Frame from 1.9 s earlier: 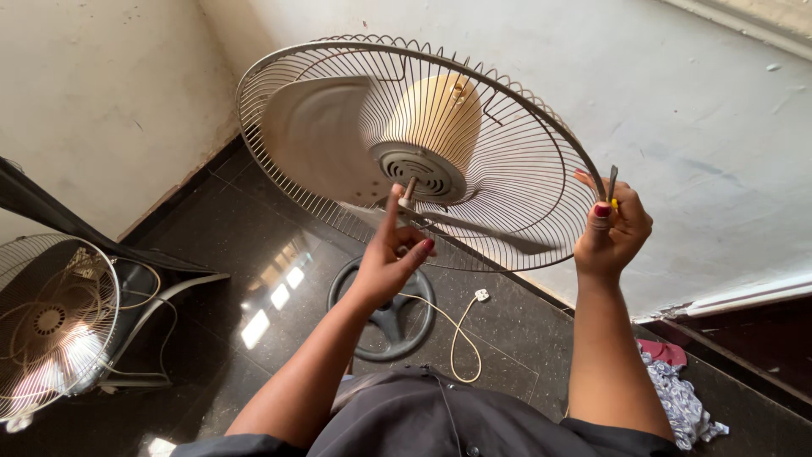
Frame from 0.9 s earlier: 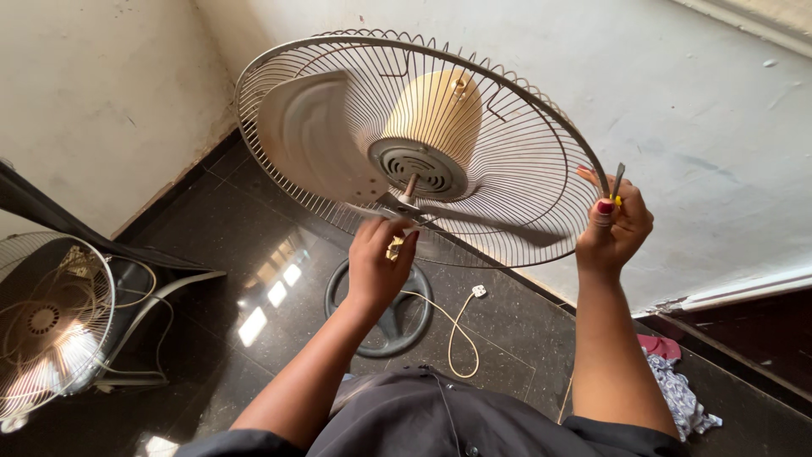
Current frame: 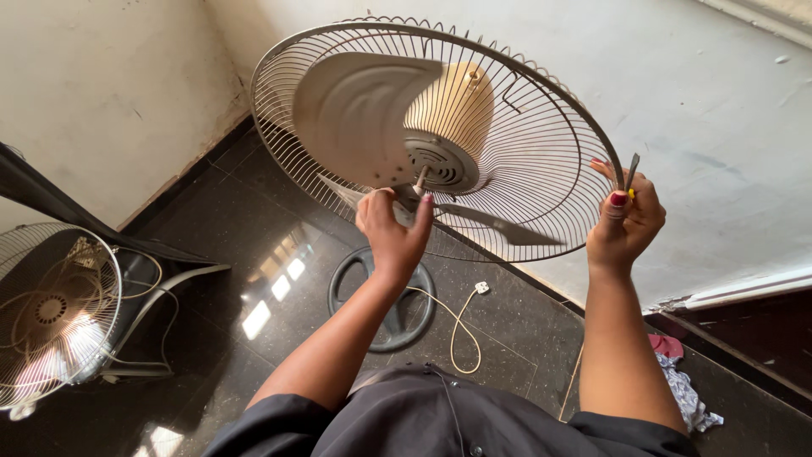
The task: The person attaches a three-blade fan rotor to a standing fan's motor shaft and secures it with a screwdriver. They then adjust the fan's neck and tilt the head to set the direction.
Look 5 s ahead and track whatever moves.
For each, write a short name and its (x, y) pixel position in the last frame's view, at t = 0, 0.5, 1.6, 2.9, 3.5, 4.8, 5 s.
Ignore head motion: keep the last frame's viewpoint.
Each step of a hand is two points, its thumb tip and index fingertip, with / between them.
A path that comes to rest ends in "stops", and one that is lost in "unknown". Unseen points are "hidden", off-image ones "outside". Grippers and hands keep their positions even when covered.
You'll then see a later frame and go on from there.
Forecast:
standing fan with wire guard and cream motor: (434, 155) (430, 155) (432, 152) (397, 132) stops
grey three-blade fan rotor: (411, 197) (409, 196) (407, 184) (398, 196) (395, 195) stops
yellow-handled screwdriver: (631, 190) (630, 193) (626, 190) (461, 173) (412, 159) (406, 150) (403, 152)
left hand: (429, 200)/(397, 195) (410, 190)/(400, 200) (420, 215)/(431, 193) (390, 194)/(393, 195) stops
right hand: (618, 197)/(606, 180) (618, 199)/(605, 187) (614, 194)/(605, 181) (457, 183)/(463, 165) (417, 160)/(424, 156) (417, 149)/(421, 150) (432, 151)/(430, 146)

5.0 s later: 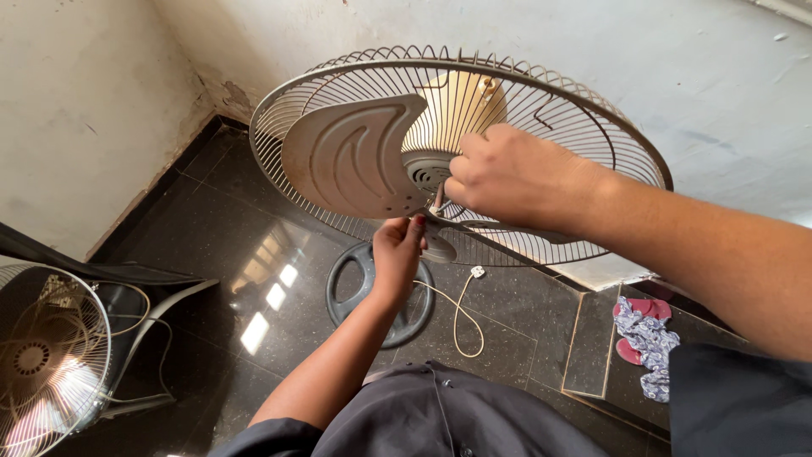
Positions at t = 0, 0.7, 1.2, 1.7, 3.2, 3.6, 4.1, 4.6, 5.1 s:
standing fan with wire guard and cream motor: (441, 166) (441, 166) (441, 166) (441, 166) (441, 166) (441, 166) (441, 166) (458, 171) (460, 174)
grey three-blade fan rotor: (424, 216) (421, 215) (422, 216) (422, 214) (421, 214) (422, 211) (424, 207) (429, 207) (444, 212)
yellow-handled screwdriver: (459, 196) (457, 200) (454, 205) (457, 205) (452, 202) (455, 207) (527, 241) (657, 256) (659, 196)
left hand: (423, 218)/(426, 222) (443, 226)/(433, 228) (442, 227)/(437, 225) (442, 227)/(434, 224) (442, 227)/(436, 225) (442, 228)/(431, 223) (438, 232)/(418, 229) (277, 169)/(249, 151) (280, 227)/(272, 208)
right hand: (491, 193)/(488, 188) (466, 185)/(487, 187) (468, 191)/(489, 195) (484, 193)/(501, 193) (477, 195)/(482, 197) (461, 215)/(487, 208) (513, 256)/(536, 233) (639, 245)/(661, 230) (645, 187)/(644, 183)

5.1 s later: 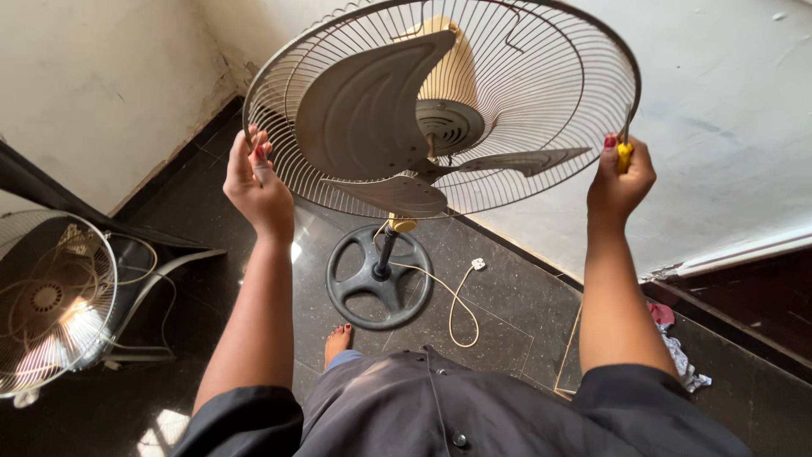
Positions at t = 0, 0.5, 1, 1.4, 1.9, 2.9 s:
standing fan with wire guard and cream motor: (438, 124) (434, 125) (431, 111) (419, 101) (418, 90) (442, 92)
grey three-blade fan rotor: (425, 169) (430, 170) (418, 155) (404, 140) (407, 130) (433, 128)
yellow-handled screwdriver: (624, 149) (617, 122) (620, 129) (602, 141) (603, 126) (507, 341)
left hand: (258, 148)/(251, 127) (260, 184)/(252, 162) (252, 144)/(237, 122) (260, 116)/(230, 77) (278, 122)/(233, 76) (279, 327)/(284, 313)
right hand: (610, 138)/(612, 138) (604, 105)/(601, 110) (606, 118)/(604, 128) (588, 126)/(596, 142) (587, 114)/(592, 128) (498, 330)/(495, 327)

